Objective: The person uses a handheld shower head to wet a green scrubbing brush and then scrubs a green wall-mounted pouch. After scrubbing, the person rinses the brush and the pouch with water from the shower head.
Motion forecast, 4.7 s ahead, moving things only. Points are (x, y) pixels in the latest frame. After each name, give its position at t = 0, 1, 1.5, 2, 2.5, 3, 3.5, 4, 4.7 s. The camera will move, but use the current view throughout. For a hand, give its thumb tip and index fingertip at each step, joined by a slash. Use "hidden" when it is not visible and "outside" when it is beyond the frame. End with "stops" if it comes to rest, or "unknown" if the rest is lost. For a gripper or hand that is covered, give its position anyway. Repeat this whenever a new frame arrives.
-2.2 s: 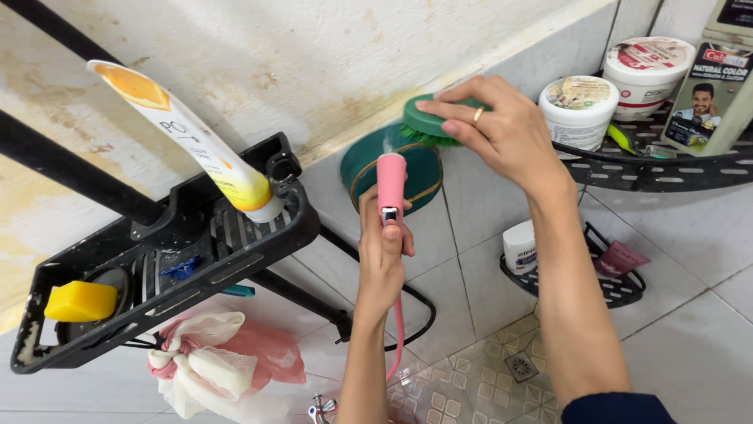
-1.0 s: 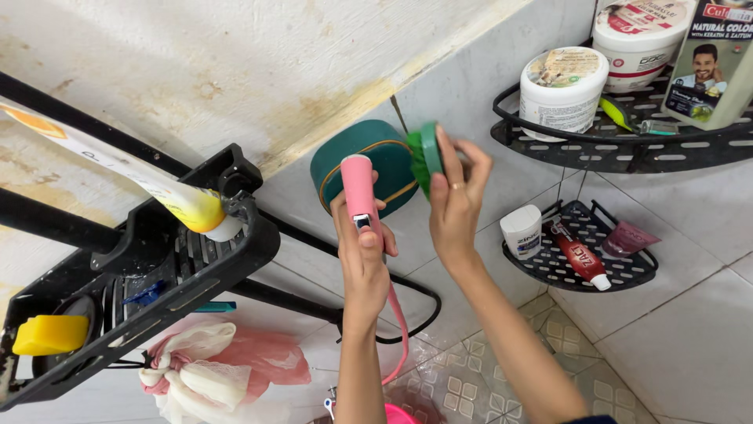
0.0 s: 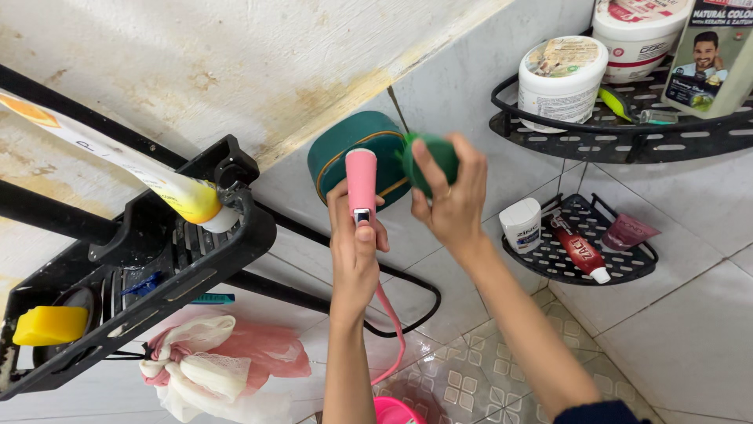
pink handheld shower head: (361, 193) (370, 198) (364, 195) (354, 205) (365, 253) (356, 264) (341, 282) (353, 282) (368, 280)
green scrubbing brush: (428, 163) (428, 133) (417, 123) (443, 196) (418, 212) (383, 235) (395, 224) (392, 225) (402, 223)
left hand: (358, 223)/(366, 184) (371, 232)/(373, 182) (368, 229)/(368, 179) (351, 242)/(364, 186) (358, 287)/(382, 264) (352, 293)/(371, 278) (336, 315)/(361, 295) (346, 318)/(371, 297) (362, 315)/(387, 295)
right hand: (411, 184)/(420, 147) (446, 128)/(437, 98) (440, 125)/(435, 109) (426, 207)/(465, 172) (402, 221)/(418, 191) (369, 248)/(372, 222) (381, 233)/(392, 207) (377, 235)/(392, 209) (384, 239)/(405, 210)

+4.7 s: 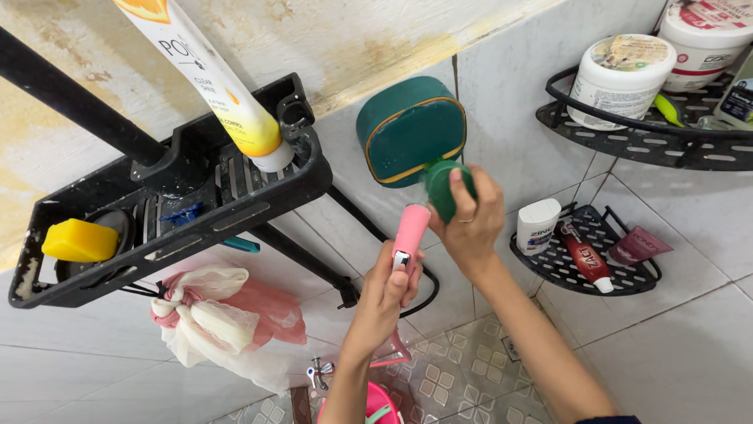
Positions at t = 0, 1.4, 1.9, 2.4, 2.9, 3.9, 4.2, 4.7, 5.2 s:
pink handheld shower head: (408, 238) (366, 229) (374, 219) (372, 219) (358, 215) (333, 235) (330, 238) (334, 242) (377, 221)
green scrubbing brush: (447, 188) (391, 152) (402, 140) (434, 126) (402, 167) (397, 178) (376, 178) (382, 189) (413, 145)
left hand: (402, 269)/(420, 257) (362, 263)/(378, 241) (372, 254)/(381, 224) (368, 258)/(380, 223) (347, 253)/(371, 223) (315, 275)/(355, 246) (314, 278)/(353, 247) (319, 280)/(356, 250) (371, 264)/(392, 234)
right hand: (422, 202)/(456, 173) (377, 169)/(384, 139) (385, 155)/(399, 117) (413, 140)/(437, 99) (380, 177)/(394, 160) (365, 186)/(363, 168) (363, 196)/(353, 179) (373, 202)/(376, 176) (397, 150)/(437, 123)

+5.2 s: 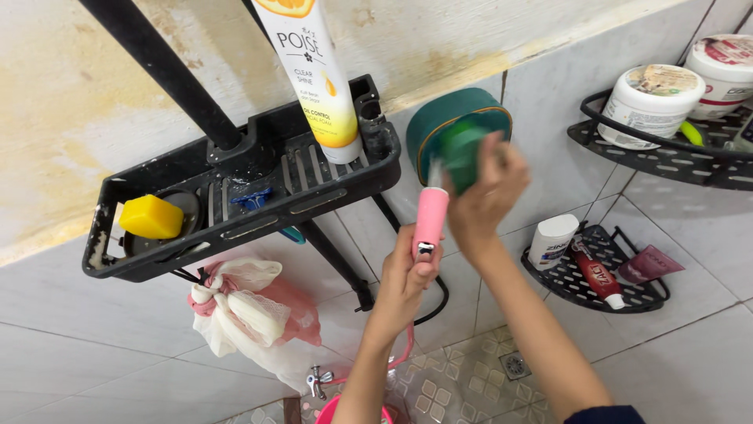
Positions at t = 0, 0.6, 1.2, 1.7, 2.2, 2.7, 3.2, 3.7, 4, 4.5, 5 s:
pink handheld shower head: (429, 224) (451, 214) (436, 196) (426, 211) (438, 206) (438, 186) (436, 185) (440, 185) (441, 185) (435, 207) (449, 205)
green scrubbing brush: (464, 155) (465, 148) (491, 145) (462, 139) (471, 117) (492, 108) (484, 123) (532, 100) (518, 126) (502, 159) (486, 148)
left hand: (429, 263)/(438, 238) (456, 251)/(454, 225) (440, 233)/(444, 211) (428, 248)/(435, 227) (442, 238)/(443, 219) (433, 218)/(444, 177) (427, 215)/(442, 177) (433, 215)/(445, 187) (435, 213)/(448, 188) (441, 247)/(445, 218) (454, 242)/(455, 221)
right hand: (444, 160)/(493, 136) (436, 160)/(494, 133) (459, 154)/(527, 128) (431, 152)/(483, 108) (456, 147)/(455, 92) (482, 137)/(466, 88) (474, 150)/(463, 105) (517, 124)/(533, 71) (494, 144)/(539, 97) (470, 172)/(527, 145) (462, 154)/(513, 126)

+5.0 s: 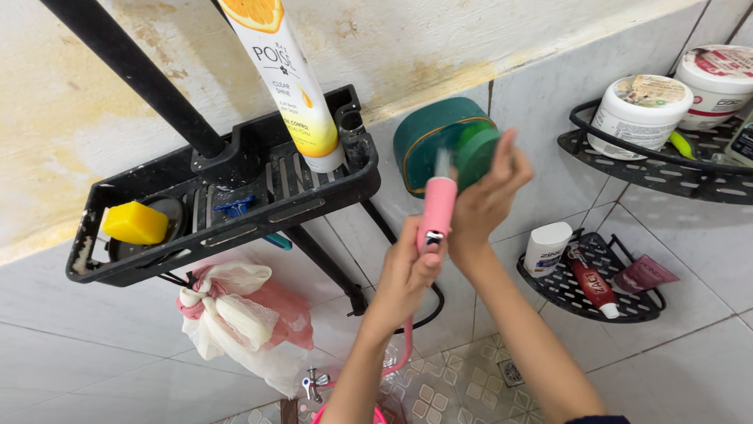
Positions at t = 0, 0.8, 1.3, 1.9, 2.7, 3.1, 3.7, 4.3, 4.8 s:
pink handheld shower head: (437, 213) (426, 198) (387, 204) (411, 205) (464, 181) (461, 199) (465, 187) (458, 184) (425, 190)
green scrubbing brush: (476, 155) (452, 159) (460, 166) (462, 170) (489, 177) (499, 167) (522, 130) (521, 125) (518, 175)
left hand: (439, 252)/(443, 229) (422, 236)/(436, 219) (383, 236)/(405, 218) (410, 237)/(426, 222) (461, 211)/(465, 204) (458, 227)/(462, 221) (466, 202)/(465, 187) (463, 198)/(453, 173) (424, 205)/(439, 191)
right hand: (453, 161)/(502, 134) (425, 172)/(476, 143) (431, 176)/(479, 146) (435, 177)/(486, 151) (452, 186)/(518, 166) (468, 176)/(535, 151) (547, 133)/(537, 114) (543, 128)/(533, 110) (502, 187)/(544, 146)

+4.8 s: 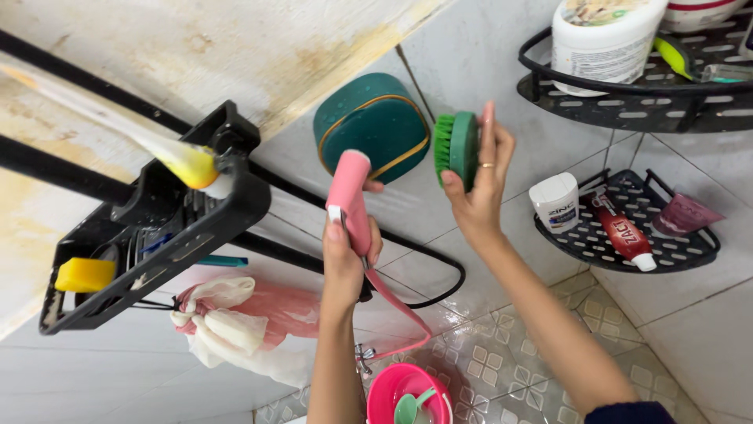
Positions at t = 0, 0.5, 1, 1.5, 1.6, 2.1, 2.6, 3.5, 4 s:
pink handheld shower head: (345, 192) (323, 267) (313, 278) (319, 271) (318, 273) (320, 266) (348, 247) (356, 253) (354, 256)
green scrubbing brush: (456, 150) (379, 184) (404, 216) (415, 223) (415, 220) (389, 201) (414, 154) (393, 196) (373, 201)
dark green gold-trimmed soap holder lid: (374, 139) (369, 143) (392, 154) (398, 157) (397, 157) (362, 147) stops
left hand: (327, 216)/(376, 184) (298, 308)/(351, 265) (286, 322)/(344, 278) (302, 315)/(346, 273) (299, 317)/(345, 273) (304, 308)/(345, 270) (342, 285)/(365, 253) (354, 289)/(366, 257) (350, 294)/(369, 267)
right hand: (439, 168)/(483, 110) (390, 203)/(362, 155) (406, 226)/(390, 193) (416, 233)/(407, 199) (415, 232)/(407, 199) (390, 222)/(379, 167) (390, 174)/(437, 130) (385, 206)/(396, 176) (372, 199)/(374, 181)

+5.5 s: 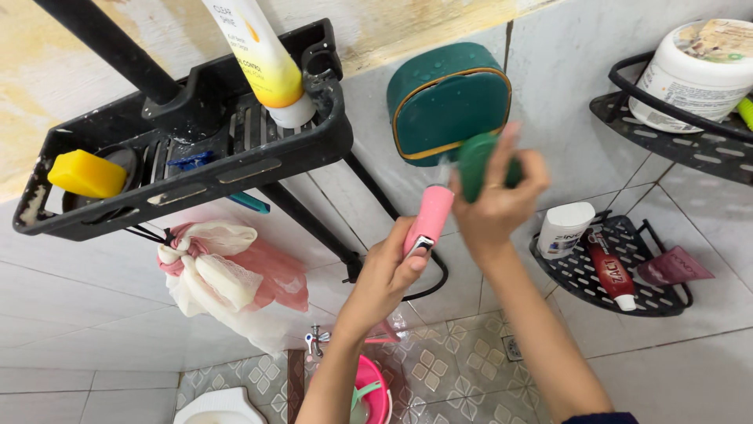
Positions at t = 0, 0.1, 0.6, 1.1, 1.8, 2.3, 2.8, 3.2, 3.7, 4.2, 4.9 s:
pink handheld shower head: (428, 221) (431, 222) (425, 220) (404, 223) (418, 197) (414, 152) (418, 144) (383, 155) (363, 199) (355, 230) (370, 243)
green scrubbing brush: (482, 165) (439, 173) (438, 167) (463, 157) (481, 86) (499, 71) (494, 96) (448, 126) (412, 127) (453, 102) (437, 157)
left hand: (427, 256)/(425, 232) (430, 256)/(425, 231) (426, 255)/(422, 228) (394, 255)/(403, 233) (416, 237)/(420, 202) (410, 189)/(423, 156) (408, 185)/(428, 142) (365, 189)/(396, 165) (350, 238)/(371, 214) (348, 260)/(359, 244) (368, 270)/(367, 249)
right hand: (458, 169)/(513, 132) (425, 181)/(449, 142) (421, 190)/(448, 138) (439, 182)/(424, 177) (471, 111)/(454, 90) (481, 89)/(476, 56) (481, 110)/(500, 73) (422, 143)/(450, 119) (386, 142)/(415, 113) (417, 114)/(465, 86) (415, 161)/(446, 149)

